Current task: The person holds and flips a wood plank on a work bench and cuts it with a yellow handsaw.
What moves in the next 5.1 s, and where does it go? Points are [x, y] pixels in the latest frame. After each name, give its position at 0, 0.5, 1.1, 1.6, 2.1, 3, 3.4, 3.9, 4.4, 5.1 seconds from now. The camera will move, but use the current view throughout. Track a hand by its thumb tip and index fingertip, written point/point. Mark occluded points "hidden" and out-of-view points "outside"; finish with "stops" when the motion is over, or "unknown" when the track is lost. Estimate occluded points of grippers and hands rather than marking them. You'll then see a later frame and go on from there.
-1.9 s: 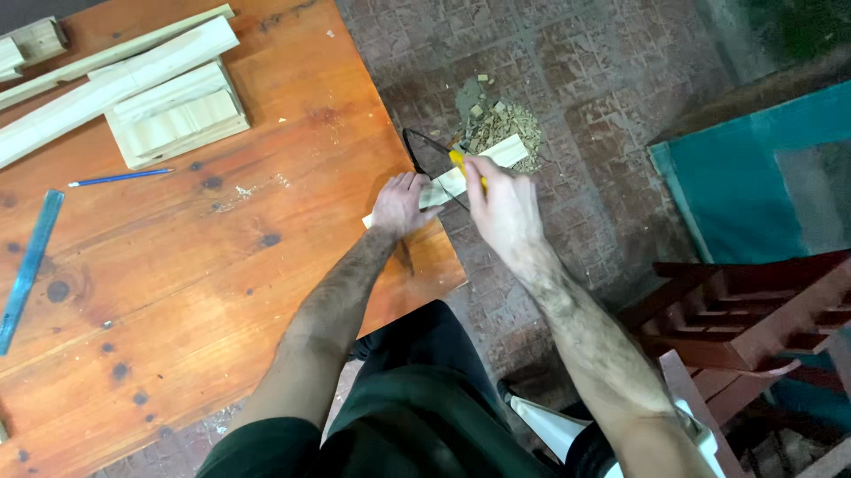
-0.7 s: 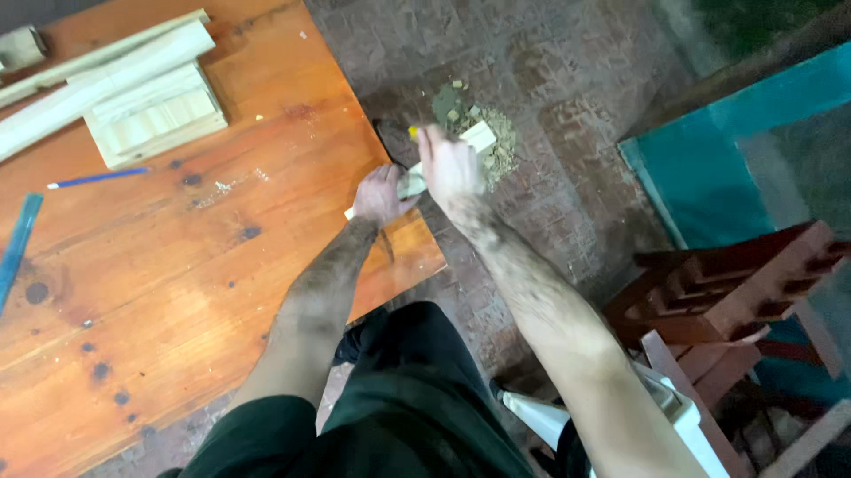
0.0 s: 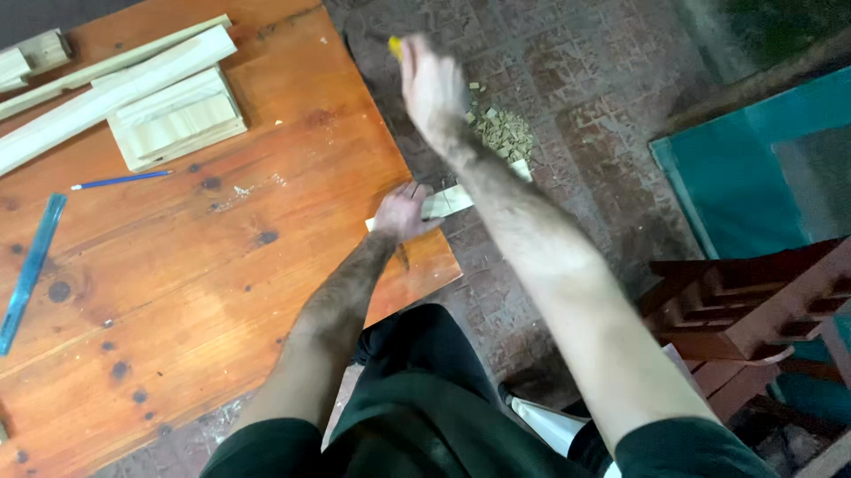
light wood plank: [448, 200] [439, 215] [406, 210] [399, 210] [405, 203] [409, 193] [415, 190] [434, 189] [443, 191] [444, 189]
yellow-handled handsaw: [392, 48] [470, 70] [473, 94] [484, 100] [498, 112] [510, 155] [513, 200] [538, 198] [493, 195] [466, 213]
left hand: [441, 218]/[429, 194] [427, 218]/[416, 230] [387, 207]/[400, 228] [379, 208]/[398, 232] [393, 234]/[384, 213] [400, 227]/[383, 195] [404, 221]/[387, 194] [425, 212]/[412, 188] [435, 213]/[419, 192] [434, 215]/[424, 188]
right hand: [405, 41]/[407, 45] [482, 58]/[482, 55] [496, 73]/[493, 74] [505, 85]/[505, 86] [525, 93]/[535, 111] [528, 133]/[528, 153] [536, 172]/[541, 193] [553, 206]/[549, 228] [513, 234]/[505, 261] [488, 247]/[488, 278]

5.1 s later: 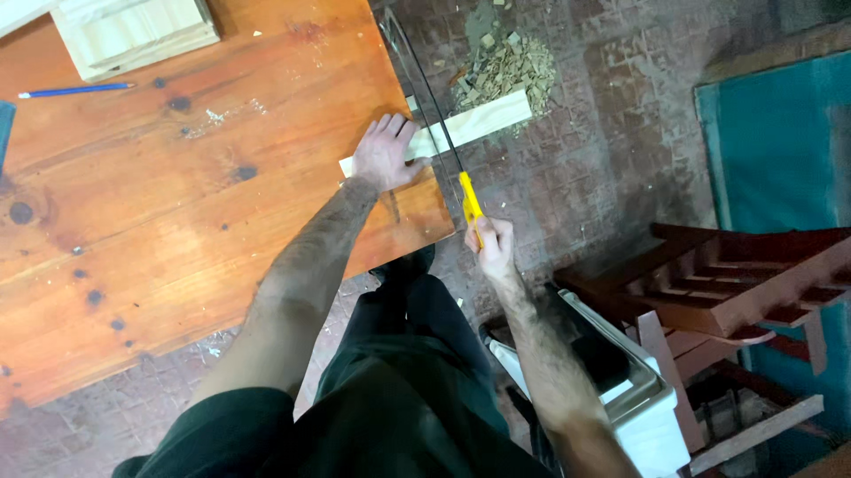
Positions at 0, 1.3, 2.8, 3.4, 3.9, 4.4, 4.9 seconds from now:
yellow-handled handsaw: [459, 170] [418, 91] [443, 137] [414, 102] [412, 105] [422, 113] [431, 120]
right hand: [478, 212]/[474, 244] [427, 107]/[429, 102] [462, 164]/[460, 155] [428, 137]/[425, 129] [421, 135]/[423, 127] [422, 138]/[426, 126] [443, 147]/[448, 137]

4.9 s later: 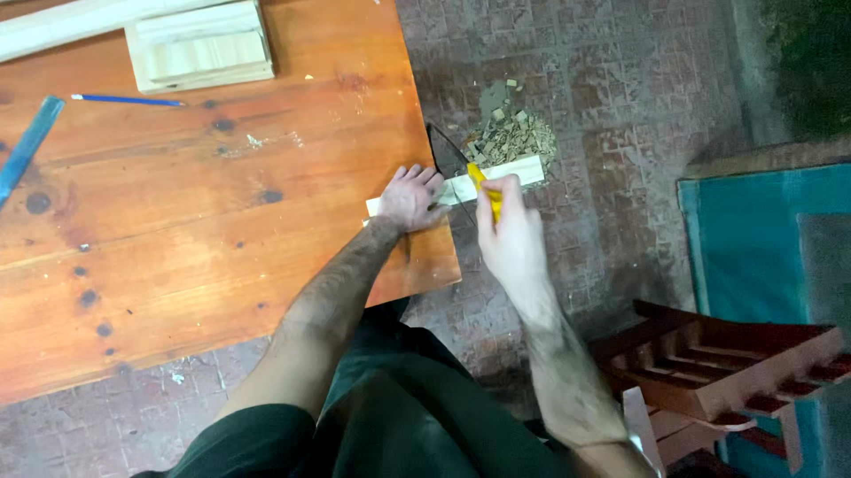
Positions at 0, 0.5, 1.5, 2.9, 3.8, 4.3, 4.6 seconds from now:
yellow-handled handsaw: [471, 169] [453, 147] [477, 169] [462, 148] [467, 160] [469, 152] [458, 149]
left hand: [445, 210]/[437, 189] [444, 208]/[436, 184] [444, 209]/[436, 186] [428, 206]/[427, 184] [430, 208]/[429, 181] [443, 204]/[434, 180] [443, 204]/[435, 176]
right hand: [478, 194]/[483, 187] [458, 169]/[463, 161] [485, 197]/[487, 185] [454, 151]/[461, 142] [465, 182]/[472, 171] [469, 168]/[473, 156] [460, 165]/[465, 153]

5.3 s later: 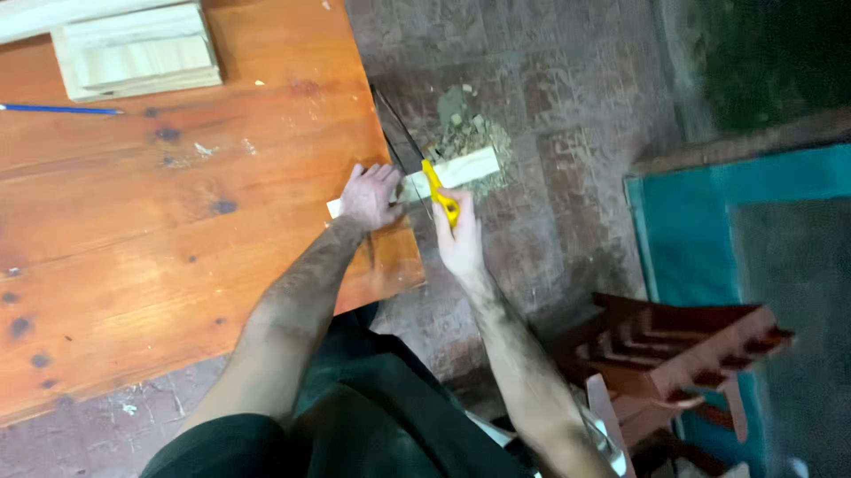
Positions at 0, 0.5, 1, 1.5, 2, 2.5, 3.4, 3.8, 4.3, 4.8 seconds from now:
yellow-handled handsaw: [424, 163] [427, 174] [441, 197] [436, 187] [424, 162] [428, 171] [430, 170] [444, 199] [438, 184] [446, 211]
right hand: [439, 205]/[442, 192] [439, 228]/[446, 215] [450, 245]/[464, 235] [438, 237]/[439, 247] [431, 215]/[431, 233] [446, 216]/[438, 248] [435, 219]/[430, 247] [461, 247]/[457, 264] [452, 229]/[453, 243] [467, 263]/[467, 278]

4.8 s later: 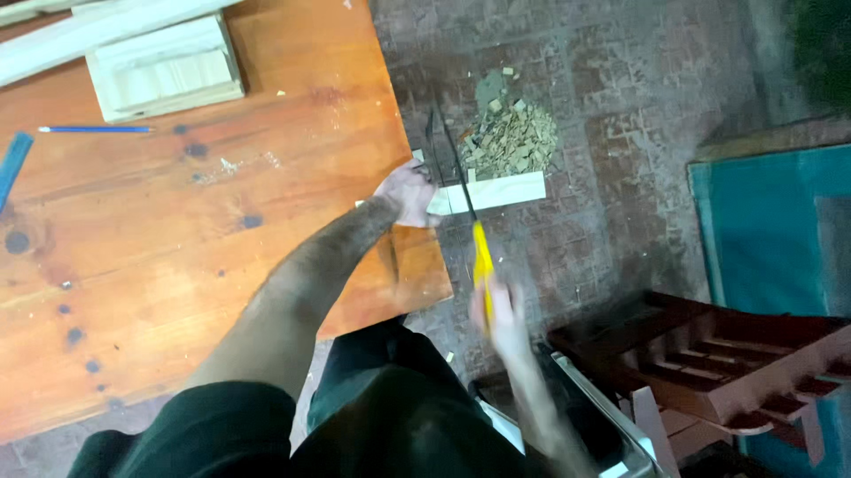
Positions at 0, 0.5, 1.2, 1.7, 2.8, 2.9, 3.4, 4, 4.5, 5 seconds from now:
yellow-handled handsaw: [475, 220] [480, 228] [478, 233] [474, 222] [478, 256] [468, 202] [452, 171] [442, 149] [440, 165] [446, 149]
left hand: [440, 222]/[424, 196] [439, 206]/[419, 196] [446, 220]/[429, 194] [446, 201]/[422, 199] [439, 194]/[424, 188] [436, 195]/[424, 190] [438, 203]/[430, 194] [437, 203]/[427, 190] [445, 216]/[428, 200] [435, 199]/[428, 195]
right hand: [496, 277]/[496, 293] [497, 280]/[486, 297] [491, 289]/[482, 302] [491, 272]/[484, 285] [498, 301]/[488, 341] [483, 248]/[478, 273] [463, 222]/[477, 217] [439, 162]/[455, 171] [439, 184]/[451, 189] [454, 180]/[457, 185]

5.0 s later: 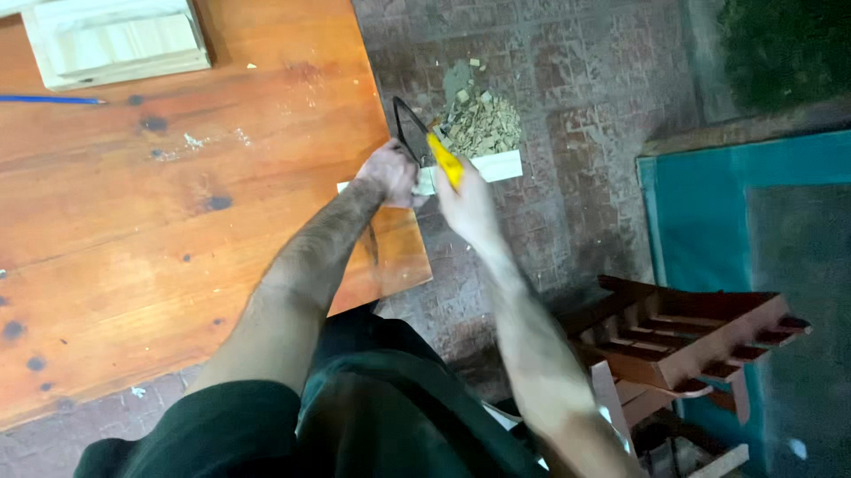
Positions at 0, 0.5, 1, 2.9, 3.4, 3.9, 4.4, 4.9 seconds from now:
yellow-handled handsaw: [429, 138] [443, 175] [452, 191] [439, 194] [448, 200] [450, 196] [458, 170] [438, 132]
left hand: [412, 190]/[405, 186] [421, 180]/[409, 192] [417, 187]/[404, 175] [421, 195]/[402, 175] [430, 196]/[407, 171] stops
right hand: [437, 168]/[439, 174] [446, 227]/[450, 243] [448, 248]/[458, 255] [433, 252]/[438, 259] [439, 259]/[444, 266] [445, 252]/[450, 256] [479, 221]/[504, 180] [446, 151]/[447, 134]

